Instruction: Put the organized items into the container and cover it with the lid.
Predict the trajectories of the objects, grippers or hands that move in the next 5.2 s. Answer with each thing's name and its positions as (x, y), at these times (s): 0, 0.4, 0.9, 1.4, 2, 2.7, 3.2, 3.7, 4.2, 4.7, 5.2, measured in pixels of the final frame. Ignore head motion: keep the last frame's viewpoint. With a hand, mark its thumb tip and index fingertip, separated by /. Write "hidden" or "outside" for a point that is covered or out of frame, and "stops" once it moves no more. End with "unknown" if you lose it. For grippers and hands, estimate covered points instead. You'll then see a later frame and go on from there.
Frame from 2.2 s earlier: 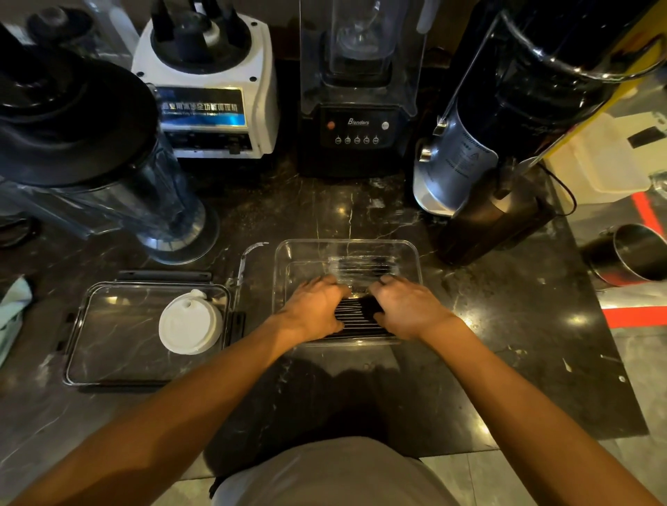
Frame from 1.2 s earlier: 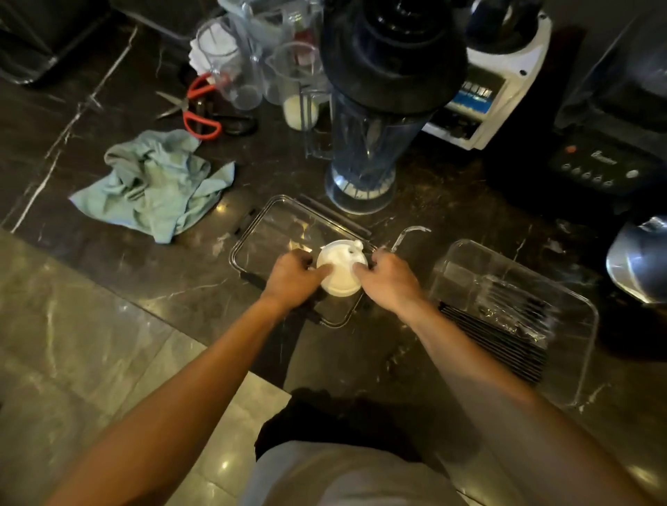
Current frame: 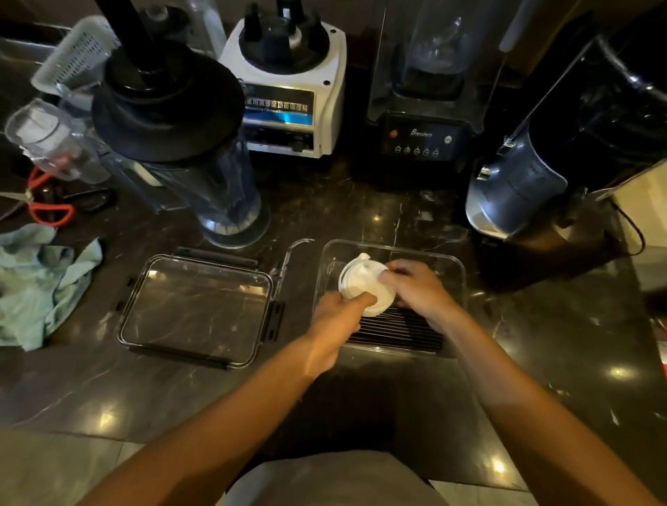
stack of white cup lids: (366, 286) (348, 280) (350, 285) stops
clear container lid with black clips: (197, 310) (197, 310) (197, 310) (197, 310) (200, 309) (199, 324) (192, 301) (350, 233) (422, 264) (401, 296) (394, 295)
left hand: (375, 299)/(370, 295) (373, 280)/(363, 279) (306, 261)/(303, 249) (211, 309)/(192, 281) (161, 328)/(127, 300) (131, 319)/(140, 330) (88, 300)/(111, 287) (232, 196)/(274, 239) (339, 243)/(329, 261) (333, 261)/(348, 234) (332, 255)/(354, 238)
right hand: (380, 274)/(374, 272) (359, 270)/(363, 269) (361, 230)/(360, 239) (235, 308)/(232, 281) (235, 344)/(232, 308) (245, 342)/(237, 310) (305, 325)/(267, 279) (437, 269)/(433, 266) (505, 267)/(501, 249) (470, 293)/(460, 262) (466, 265)/(446, 253)

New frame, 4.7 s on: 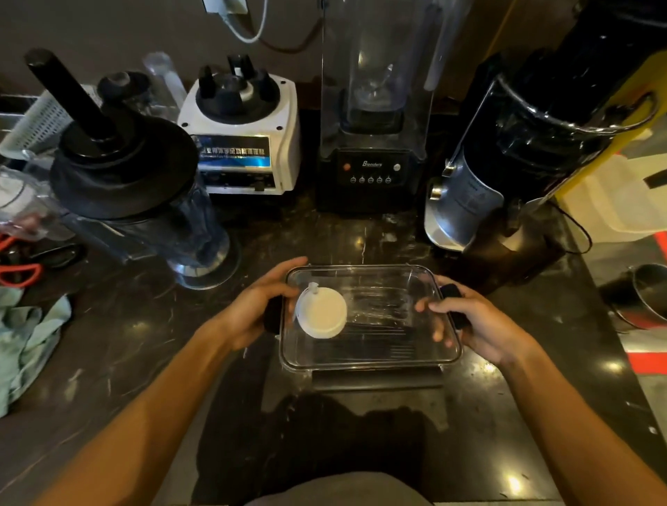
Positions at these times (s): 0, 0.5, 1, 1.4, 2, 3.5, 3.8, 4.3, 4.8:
left hand: (298, 292)/(310, 264) (295, 286)/(316, 267) (308, 296)/(308, 266) (309, 288)/(302, 274) (299, 294)/(292, 288) (286, 305)/(286, 304) (286, 303)/(288, 306) (359, 302)/(360, 268) (371, 298)/(365, 262)
right hand: (430, 308)/(419, 279) (424, 281)/(406, 272) (423, 278)/(414, 257) (423, 276)/(429, 263) (423, 286)/(425, 292) (436, 305)/(441, 321) (436, 308)/(436, 333) (367, 378)/(393, 314) (377, 386)/(396, 336)

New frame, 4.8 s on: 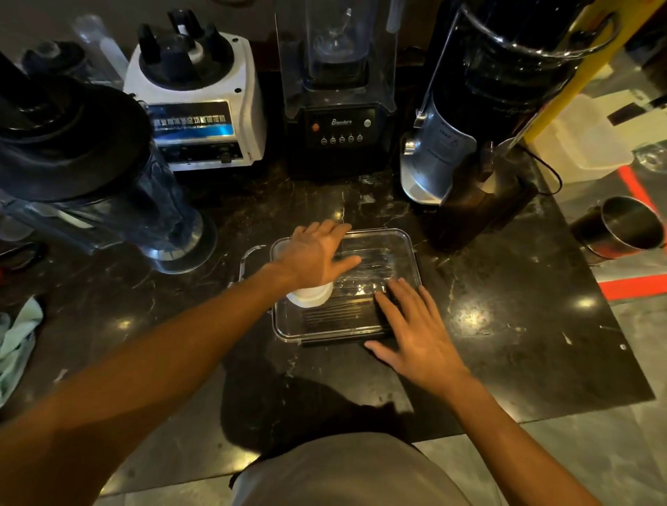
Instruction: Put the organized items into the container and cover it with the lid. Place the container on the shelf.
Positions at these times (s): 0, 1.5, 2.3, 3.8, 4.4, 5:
stack of white cup lids: (310, 291) (306, 276) (275, 75) hidden hidden hidden
clear container lid with black clips: (346, 285) (346, 273) (377, 12) hidden hidden hidden
clear rectangular container: (346, 290) (347, 280) (375, 58) hidden hidden hidden
left hand: (355, 258)/(346, 224) (295, 317)/(291, 304) (201, 85)/(235, 136) unknown
right hand: (370, 342)/(384, 293) (406, 299)/(402, 287) (551, 54)/(495, 107) unknown

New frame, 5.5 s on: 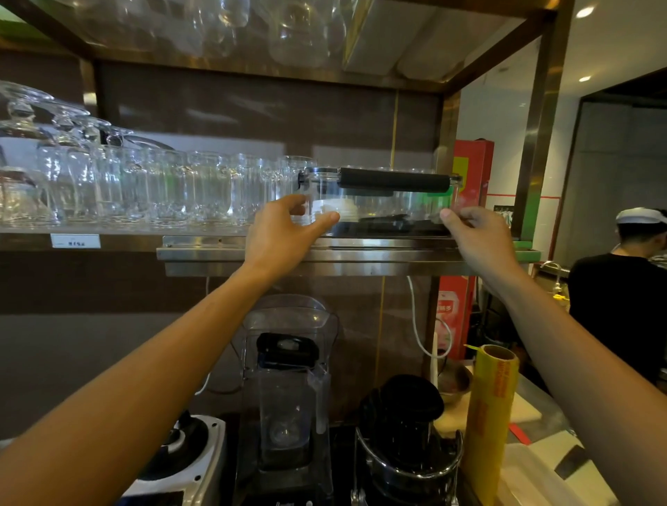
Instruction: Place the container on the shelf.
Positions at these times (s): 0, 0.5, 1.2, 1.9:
stack of white cup lids: (336, 211) (346, 210) (365, 211) (361, 214)
clear container lid with black clips: (380, 178) (394, 178) (405, 180) (407, 181)
clear rectangular container: (380, 204) (394, 203) (404, 205) (406, 206)
left hand: (335, 210)/(305, 193) (351, 211)/(320, 192) (364, 209)/(336, 196) (356, 228)/(332, 209)
right hand: (446, 208)/(441, 210) (462, 213)/(458, 210) (469, 213)/(469, 210) (462, 222)/(463, 214)

